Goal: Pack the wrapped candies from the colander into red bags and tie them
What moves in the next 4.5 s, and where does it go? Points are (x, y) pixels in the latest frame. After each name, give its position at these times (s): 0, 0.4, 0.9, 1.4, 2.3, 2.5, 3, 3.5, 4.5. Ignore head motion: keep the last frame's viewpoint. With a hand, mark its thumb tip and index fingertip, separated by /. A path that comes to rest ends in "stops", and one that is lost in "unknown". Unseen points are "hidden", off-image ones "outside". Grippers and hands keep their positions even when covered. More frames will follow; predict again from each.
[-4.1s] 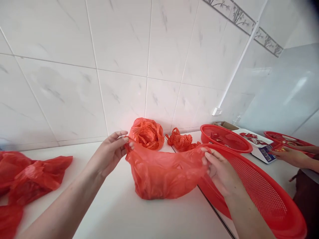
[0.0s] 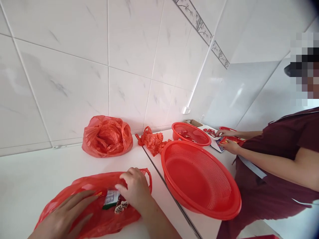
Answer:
red plastic bag with candies: (102, 204) (100, 204) (107, 196) (111, 196) (112, 196) (112, 196) (115, 193) (117, 193) (109, 197)
left hand: (88, 215)/(97, 198) (93, 220)/(98, 197) unknown
right hand: (116, 188)/(120, 184) (98, 217)/(105, 191) (136, 171)/(130, 170) (123, 188)/(120, 184) (130, 182)/(125, 183) (131, 179)/(125, 179) (98, 215)/(94, 223) unknown

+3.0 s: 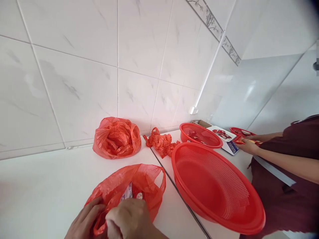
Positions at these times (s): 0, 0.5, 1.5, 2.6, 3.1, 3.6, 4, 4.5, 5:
red plastic bag with candies: (127, 196) (129, 195) (125, 199) (112, 196) (119, 193) (107, 203) (104, 208) (114, 204) (117, 206)
left hand: (106, 222)/(106, 208) (106, 223)/(105, 208) (94, 209)/(95, 203) (70, 166)/(63, 152) (67, 169)/(62, 152) (77, 157)/(71, 157) (107, 175)/(106, 165) (101, 167)/(101, 174) (101, 182)/(102, 188)

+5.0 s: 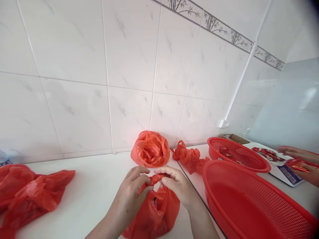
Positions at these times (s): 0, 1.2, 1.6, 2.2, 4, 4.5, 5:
red plastic bag with candies: (154, 210) (32, 161) (53, 169) stops
red plastic bag with candies: hidden hidden hidden hidden (166, 213) (149, 196) hidden
small bunch of crumpled red bags: (188, 157) (188, 157) (188, 157) (184, 154) (180, 170) (187, 162) (187, 162)
left hand: (147, 184)/(149, 189) (28, 165)/(41, 145) unknown
right hand: (163, 179)/(154, 171) (177, 180)/(175, 181) (183, 175)/(185, 168) (188, 167)/(194, 160) (174, 178)/(172, 175) (161, 182)/(157, 182) unknown

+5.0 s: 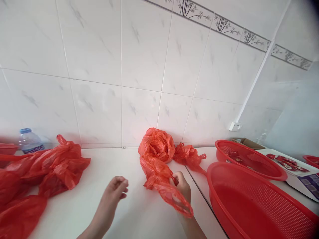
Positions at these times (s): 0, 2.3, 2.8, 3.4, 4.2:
red plastic bag with candies: hidden (151, 205) (152, 202) (150, 206) (168, 202)
left hand: (131, 180)/(126, 180) (121, 233)/(156, 207) (140, 209)/(144, 214) (131, 193)/(137, 189) (146, 227)/(151, 221)

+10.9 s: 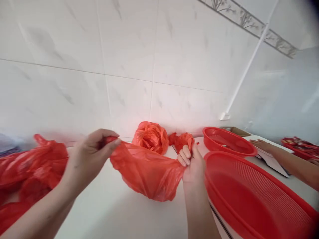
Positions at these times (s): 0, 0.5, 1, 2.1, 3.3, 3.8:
red plastic bag with candies: (150, 173) (146, 196) (152, 193) (154, 198) (64, 166) (64, 166)
left hand: (119, 141)/(117, 138) (155, 160)/(157, 150) (151, 159)/(151, 164) (137, 230)/(135, 231) (113, 169)/(112, 157) (151, 193)/(153, 180)
right hand: (195, 140)/(190, 150) (154, 153)/(152, 162) (167, 153)/(152, 159) (165, 162)/(164, 160) (172, 158)/(171, 156) (170, 148)/(167, 143)

